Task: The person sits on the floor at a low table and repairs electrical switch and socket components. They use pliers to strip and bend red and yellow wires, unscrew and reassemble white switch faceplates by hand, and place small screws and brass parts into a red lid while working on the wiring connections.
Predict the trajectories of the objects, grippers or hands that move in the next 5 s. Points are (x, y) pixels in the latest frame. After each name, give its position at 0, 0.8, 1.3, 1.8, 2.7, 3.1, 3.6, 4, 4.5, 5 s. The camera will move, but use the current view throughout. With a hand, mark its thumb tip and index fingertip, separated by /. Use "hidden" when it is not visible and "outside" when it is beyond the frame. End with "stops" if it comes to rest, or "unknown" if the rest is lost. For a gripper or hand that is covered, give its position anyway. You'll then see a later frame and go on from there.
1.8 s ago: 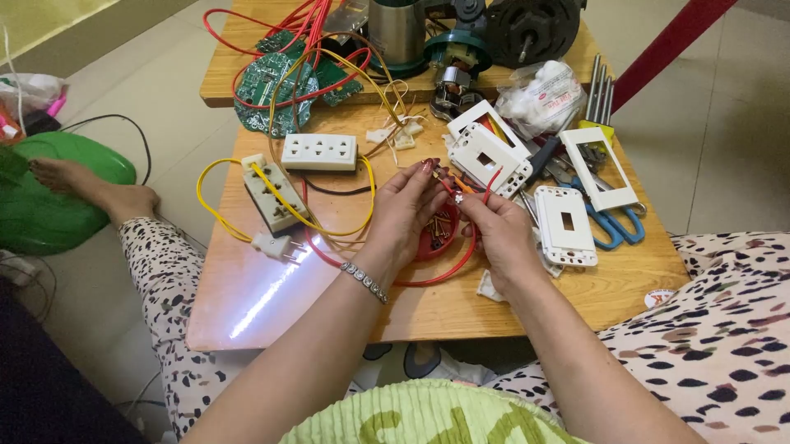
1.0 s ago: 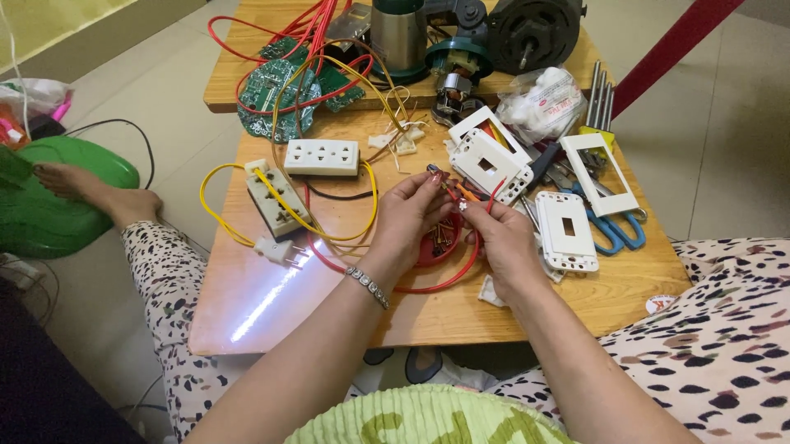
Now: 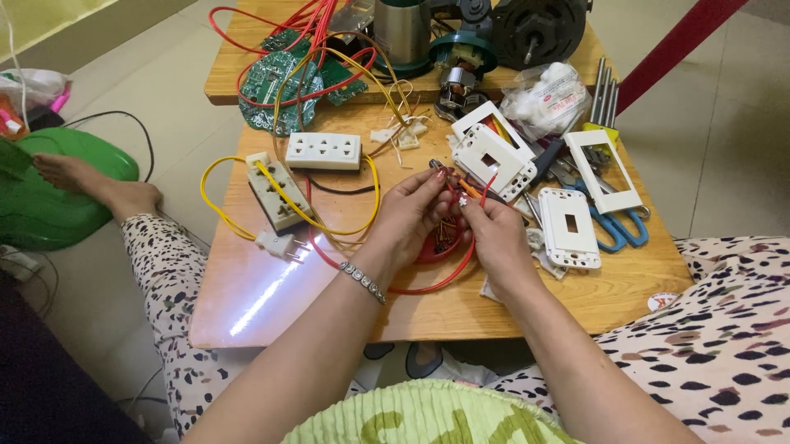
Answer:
orange screwdriver: (467, 187) (465, 189) (465, 192) (497, 180) (498, 182) (493, 186) (487, 191) stops
small brass plug pin: (444, 176) (434, 174) (435, 175) (432, 171) (438, 177) (432, 180) stops
left hand: (440, 174)/(442, 173) (429, 171)/(428, 169) (431, 174)/(431, 173) (429, 173)/(429, 173) (435, 176)/(433, 174) (429, 179)/(428, 176) (425, 182)/(425, 180) stops
right hand: (461, 200)/(453, 216) (482, 213)/(488, 203) (476, 218)/(481, 215) (519, 175)/(516, 176) (532, 170)/(527, 183) (520, 174)/(518, 189) (519, 182)/(514, 188) (507, 201)/(503, 195) (510, 196)/(509, 189) (509, 184)/(511, 189)

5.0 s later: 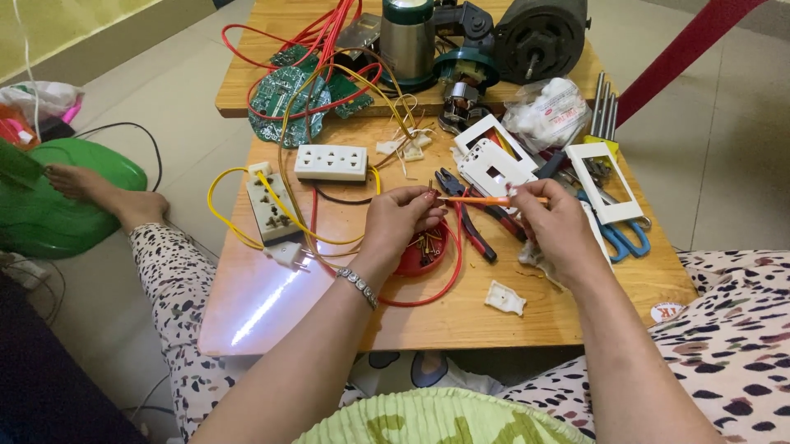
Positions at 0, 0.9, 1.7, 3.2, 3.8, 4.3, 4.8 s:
right hand: (512, 192)/(515, 197) (522, 192)/(516, 211) (506, 205)/(511, 198) (507, 205)/(513, 205) (510, 198)/(511, 214) (513, 203)/(512, 202) (509, 196)/(513, 203)

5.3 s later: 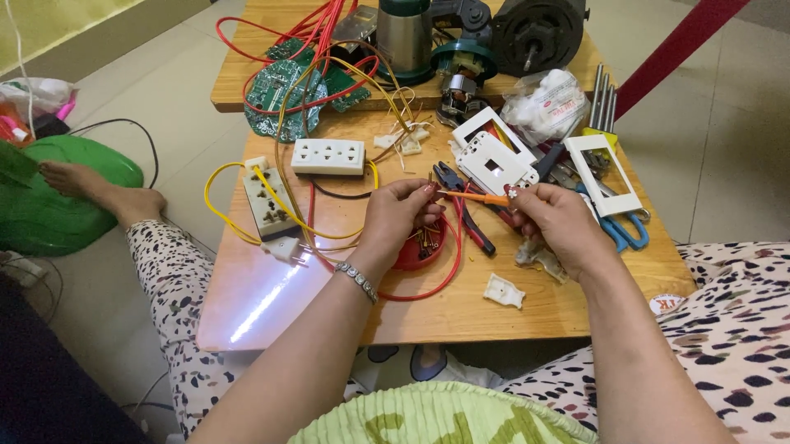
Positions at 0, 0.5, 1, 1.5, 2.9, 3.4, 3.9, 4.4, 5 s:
orange screwdriver: (491, 199) (490, 199) (493, 203) (492, 204) (496, 207) (494, 204) (493, 204) (495, 207) (480, 167)
right hand: (512, 191)/(511, 205) (511, 199)/(508, 199) (511, 202)/(510, 212) (503, 204)/(504, 207) (513, 199)/(517, 220) (505, 211)/(503, 206) (507, 206)/(500, 207) (515, 203)/(513, 213) (498, 192)/(492, 181)

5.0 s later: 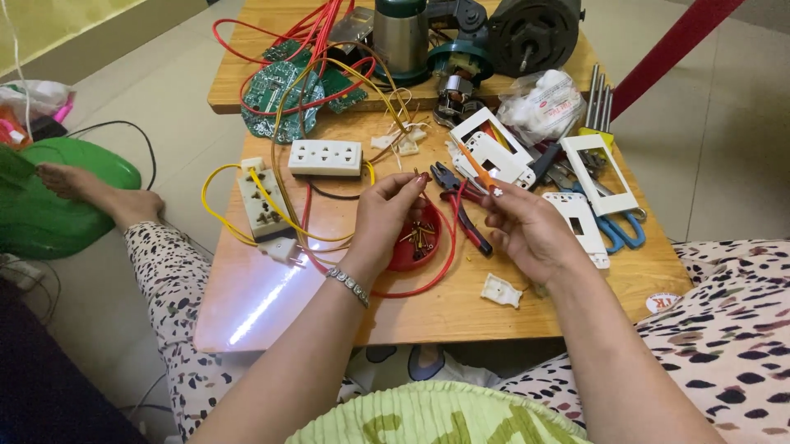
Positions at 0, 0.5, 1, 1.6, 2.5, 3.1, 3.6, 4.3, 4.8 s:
orange screwdriver: (478, 169) (466, 184) (454, 194) (471, 187) (464, 190) (461, 190) (461, 190) (492, 183) (491, 183)
left hand: (421, 181)/(421, 183) (426, 179)/(424, 184) (423, 181)/(424, 184) (422, 178)/(430, 186) (439, 192)/(434, 188) (437, 195)/(433, 193) (441, 190)/(436, 191) (418, 179)/(421, 187) (418, 176)/(410, 169)
right hand: (496, 193)/(490, 182) (452, 213)/(452, 220) (447, 219)/(450, 216) (454, 212)/(459, 213) (450, 217)/(455, 215) (447, 217)/(454, 222) (447, 217)/(454, 222) (469, 200)/(470, 198) (462, 204)/(469, 197)

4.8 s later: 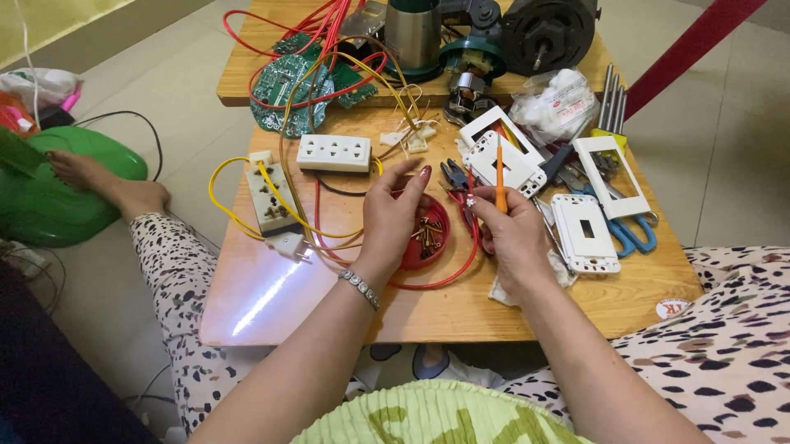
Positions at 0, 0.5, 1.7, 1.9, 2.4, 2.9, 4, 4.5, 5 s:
orange screwdriver: (500, 180) (475, 190) (468, 190) (469, 190) (478, 188) (476, 188) (475, 187) (471, 184) (467, 188)
left hand: (426, 172)/(418, 165) (442, 180)/(439, 178) (445, 184)/(442, 186) stops
right hand: (470, 201)/(477, 195) (451, 214)/(456, 203) (448, 211)/(455, 200) (451, 211)/(459, 209) (460, 199)/(458, 216) (457, 197)/(458, 217) (454, 198)/(458, 222) (458, 200)/(458, 206) (451, 208)/(456, 210)

